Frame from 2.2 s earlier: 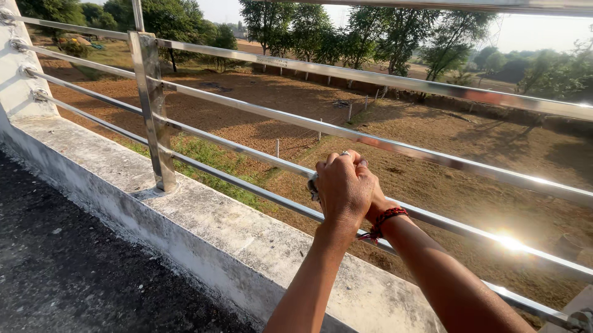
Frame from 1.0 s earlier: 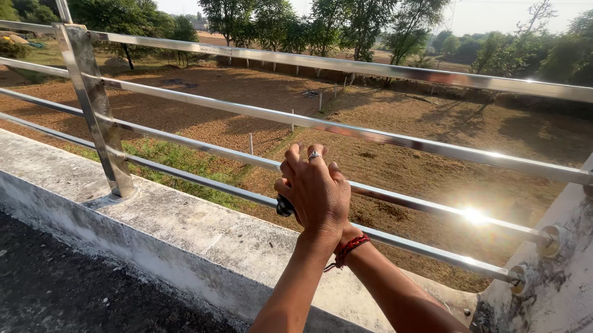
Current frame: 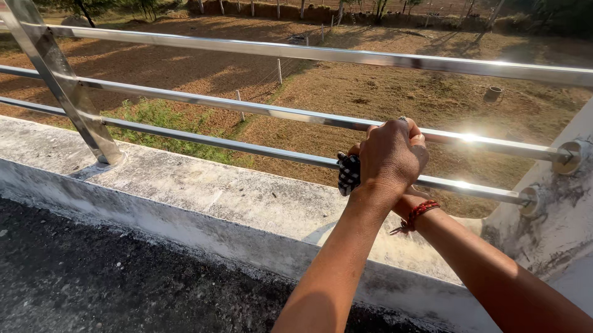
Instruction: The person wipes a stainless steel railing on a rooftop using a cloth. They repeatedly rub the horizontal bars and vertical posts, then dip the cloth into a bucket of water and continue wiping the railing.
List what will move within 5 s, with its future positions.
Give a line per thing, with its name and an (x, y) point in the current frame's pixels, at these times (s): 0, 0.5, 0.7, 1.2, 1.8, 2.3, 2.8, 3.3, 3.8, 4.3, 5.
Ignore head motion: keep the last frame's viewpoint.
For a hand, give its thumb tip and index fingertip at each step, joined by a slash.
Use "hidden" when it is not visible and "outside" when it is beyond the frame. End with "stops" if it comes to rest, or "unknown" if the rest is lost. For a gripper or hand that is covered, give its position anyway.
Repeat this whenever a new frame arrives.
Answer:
black and white checkered cloth: (348, 172) (306, 152) (347, 164) (478, 199) (333, 174) (235, 152) (232, 132) (144, 115) (168, 124) (195, 134) (151, 123)
left hand: (420, 138)/(417, 143) (378, 130)/(375, 137) (421, 153)/(415, 156) (482, 164)/(475, 166) (326, 131)/(325, 137) (236, 121)/(241, 129) (214, 129)/(219, 137) (145, 109)/(146, 116) (112, 97)/(112, 104) (128, 124)/(128, 130) (117, 39)/(119, 51)
right hand: (346, 159)/(344, 147) (311, 169)/(318, 145) (368, 189)/(376, 158) (480, 208)/(490, 179) (326, 168)/(336, 146) (252, 164)/(256, 152) (237, 152)/(238, 137) (153, 127)/(149, 111) (120, 122)/(121, 122) (204, 139)/(199, 130) (144, 87)/(151, 72)

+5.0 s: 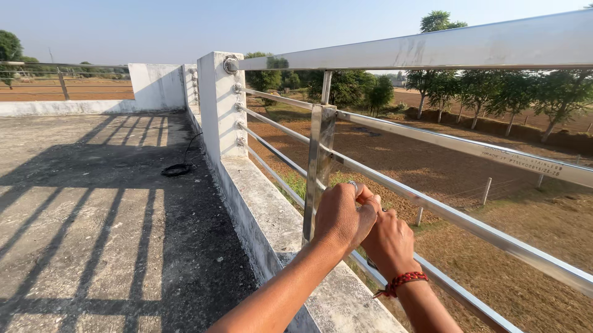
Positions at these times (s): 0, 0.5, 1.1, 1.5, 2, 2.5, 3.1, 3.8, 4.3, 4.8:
black and white checkered cloth: (352, 261) (327, 236) (433, 268) (517, 260) (369, 207) (332, 154) (516, 250) (437, 157) (349, 151) (369, 165)
left hand: (377, 196)/(371, 206) (353, 179)/(346, 186) (404, 198)/(395, 209) (425, 144)/(413, 165) (432, 132)/(418, 142) (437, 136)/(425, 146) (500, 132)/(482, 142) (466, 68)/(449, 79) (395, 82)/(384, 91) (383, 115)/(373, 128)
right hand: (364, 224)/(376, 210) (344, 176)/(327, 179) (444, 294)/(443, 255) (501, 271)/(532, 237) (348, 163)/(366, 157) (337, 142)/(344, 142) (536, 276)/(531, 233) (431, 160)/(454, 153) (337, 110)/(347, 95) (321, 170)/(326, 154)

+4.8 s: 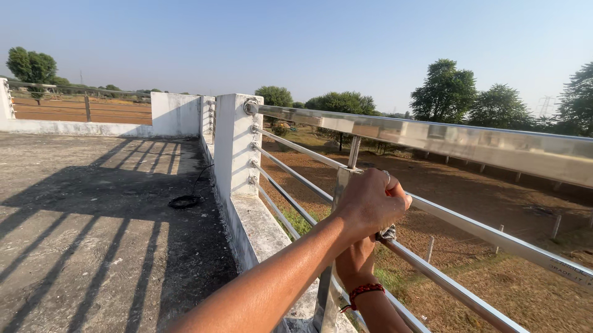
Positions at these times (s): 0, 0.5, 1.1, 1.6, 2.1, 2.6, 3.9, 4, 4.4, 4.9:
black and white checkered cloth: (386, 233) (376, 259) (338, 268) (348, 238) (347, 247) (355, 227) (313, 272) (309, 328) (322, 277) (319, 315)
left hand: (407, 202)/(397, 213) (385, 210)/(376, 222) (359, 216)/(354, 224) (350, 215)/(346, 221) (363, 203)/(356, 212) (362, 189)/(351, 200) (348, 200)/(345, 208) (348, 223)/(345, 229) (345, 225)/(341, 232) (339, 250)/(333, 255)
right hand: (338, 234)/(343, 218) (342, 252)/(343, 228) (332, 279)/(352, 254) (356, 224)/(353, 219) (358, 232)/(363, 225) (361, 222)/(375, 214) (319, 259)/(311, 242) (313, 309)/(304, 294) (340, 248)/(335, 234) (329, 289)/(328, 268)

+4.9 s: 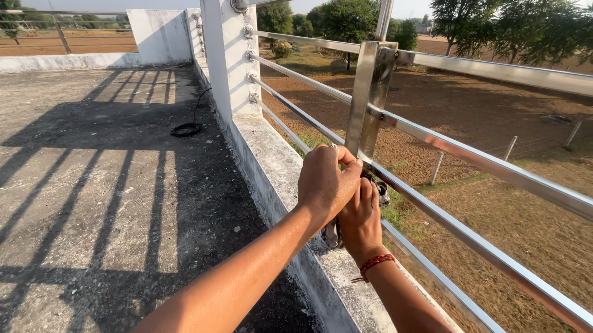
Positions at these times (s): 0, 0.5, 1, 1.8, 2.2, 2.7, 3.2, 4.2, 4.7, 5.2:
black and white checkered cloth: (334, 231) (349, 222) (337, 236) (357, 218) (361, 219) (354, 92) (321, 216) (345, 205) outside hidden
left hand: (360, 160)/(352, 166) (369, 167)/(363, 177) (356, 190)/(349, 192) (363, 173)/(355, 177) (365, 174)/(357, 177) (324, 120)/(318, 129) (327, 130)/(314, 138) outside/(357, 33) outside outside
right hand: (345, 205)/(344, 184) (359, 191)/(358, 180) (343, 258)/(342, 250) (363, 219)/(367, 191) (360, 223)/(358, 198) (341, 122)/(347, 91) (335, 235)/(335, 229) (363, 191)/(351, 192) outside (374, 3)/outside

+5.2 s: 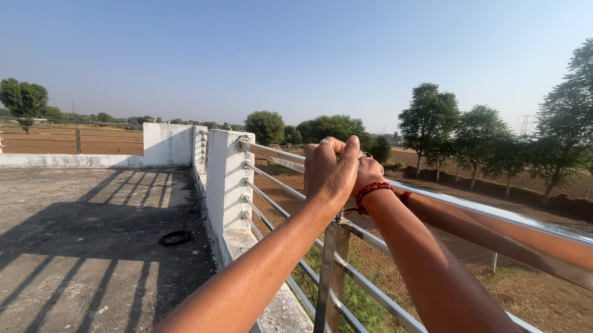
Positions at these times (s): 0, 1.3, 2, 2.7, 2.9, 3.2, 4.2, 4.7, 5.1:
black and white checkered cloth: hidden (452, 298) outside hidden outside outside hidden outside outside
left hand: (356, 139)/(346, 157) (585, 139)/(529, 180) outside/(538, 213) unknown
right hand: (341, 180)/(352, 167) (460, 317)/(466, 246) (473, 255)/(496, 236) unknown

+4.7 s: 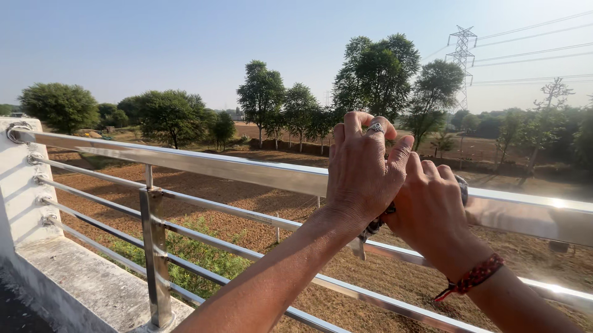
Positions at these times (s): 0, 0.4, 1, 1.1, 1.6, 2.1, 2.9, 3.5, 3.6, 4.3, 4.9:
black and white checkered cloth: (375, 225) (300, 204) (142, 153) (133, 155) (144, 154) (285, 205) outside (552, 282) (512, 271) (258, 200) (155, 198)
left hand: (408, 139)/(389, 138) (301, 110)/(293, 123) (180, 85)/(175, 102) (178, 89)/(173, 105) (194, 93)/(186, 109) (300, 109)/(284, 128) outside/(556, 190) (504, 247)/(474, 243) (457, 236)/(435, 234) (225, 181)/(220, 189) (197, 166)/(196, 175)
right hand: (385, 205)/(399, 186) (305, 194)/(327, 177) (150, 129)/(157, 129) (145, 129)/(152, 131) (170, 143)/(177, 133) (278, 191)/(290, 166) outside (466, 282)/(476, 261) (433, 274)/(436, 245) (212, 210)/(219, 199) (209, 168)/(197, 177)

